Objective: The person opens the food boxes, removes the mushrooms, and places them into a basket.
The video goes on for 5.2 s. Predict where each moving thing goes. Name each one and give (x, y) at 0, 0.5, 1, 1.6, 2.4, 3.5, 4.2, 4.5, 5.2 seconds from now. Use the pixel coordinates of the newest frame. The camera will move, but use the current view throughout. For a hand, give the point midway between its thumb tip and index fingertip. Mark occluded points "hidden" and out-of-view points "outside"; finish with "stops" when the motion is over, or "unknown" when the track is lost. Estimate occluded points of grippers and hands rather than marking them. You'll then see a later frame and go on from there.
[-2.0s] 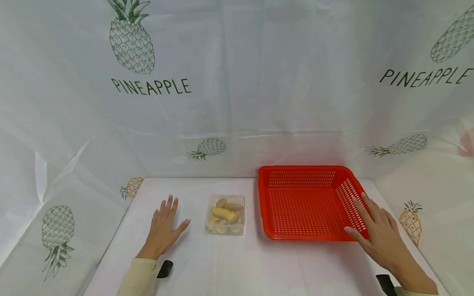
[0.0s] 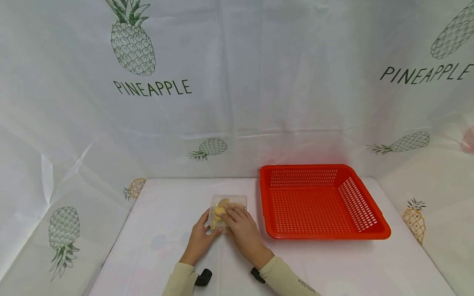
right hand: (222, 226) (225, 224) (227, 224) (227, 224) (226, 226) (226, 225) (226, 199) (230, 187) (229, 193)

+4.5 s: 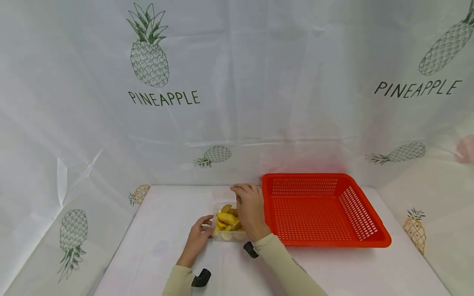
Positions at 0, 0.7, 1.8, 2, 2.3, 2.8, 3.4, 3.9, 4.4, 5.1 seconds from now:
thick yellow mushroom: (228, 219) (228, 219) (232, 216) (232, 216) (232, 216) (258, 210) (284, 204) (281, 228) stops
right hand: (234, 192) (233, 198) (239, 229) (239, 230) (239, 231) (267, 227) (292, 221) (290, 221) (259, 227) (228, 219)

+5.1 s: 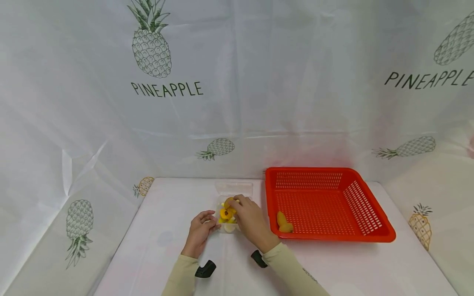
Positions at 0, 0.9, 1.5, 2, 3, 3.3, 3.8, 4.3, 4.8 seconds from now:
long tan mushroom: (231, 203) (231, 205) (236, 202) (274, 196) (312, 195) stops
right hand: (231, 213) (230, 209) (236, 203) (275, 199) (298, 202) (285, 206) (246, 213) (233, 212) (235, 213)

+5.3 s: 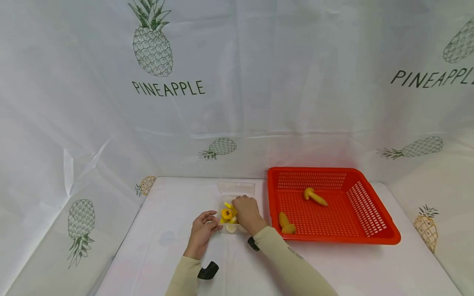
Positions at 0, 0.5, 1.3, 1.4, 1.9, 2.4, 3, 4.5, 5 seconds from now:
small yellow chanterelle mushroom: (230, 206) (229, 206) (234, 204) (236, 203) (268, 201) (295, 202) hidden (327, 208) (327, 208)
right hand: (236, 215) (235, 214) (241, 214) (244, 213) (276, 210) (304, 214) (308, 214) (242, 217) (241, 216)

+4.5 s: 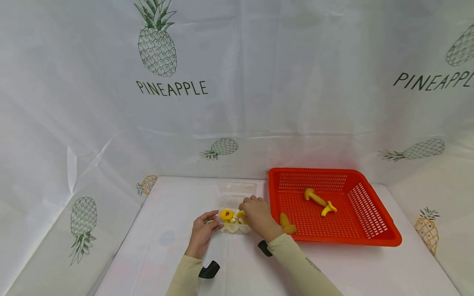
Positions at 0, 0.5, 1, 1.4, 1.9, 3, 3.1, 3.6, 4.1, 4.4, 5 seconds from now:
small yellow chanterelle mushroom: (233, 225) (233, 225) (233, 225) (235, 224) (236, 224) (241, 204) (245, 205) (275, 203) (296, 206) (302, 210) (309, 217)
right hand: (243, 217) (243, 216) (242, 208) (243, 215) (240, 217) (242, 206) (246, 206) (277, 205) (299, 208) (303, 213) (288, 214)

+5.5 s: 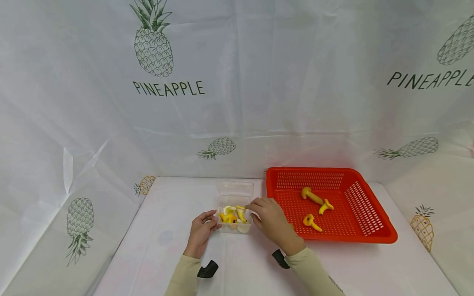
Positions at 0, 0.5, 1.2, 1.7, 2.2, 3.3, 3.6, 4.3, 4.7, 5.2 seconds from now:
small yellow chanterelle mushroom: (243, 224) (243, 224) (242, 227) (242, 226) (240, 215) (294, 212) (297, 215) (306, 223) (311, 229) (311, 229)
right hand: (249, 215) (234, 219) (230, 226) (234, 226) (240, 215) (302, 215) (306, 216) (296, 220) (264, 223) (237, 221)

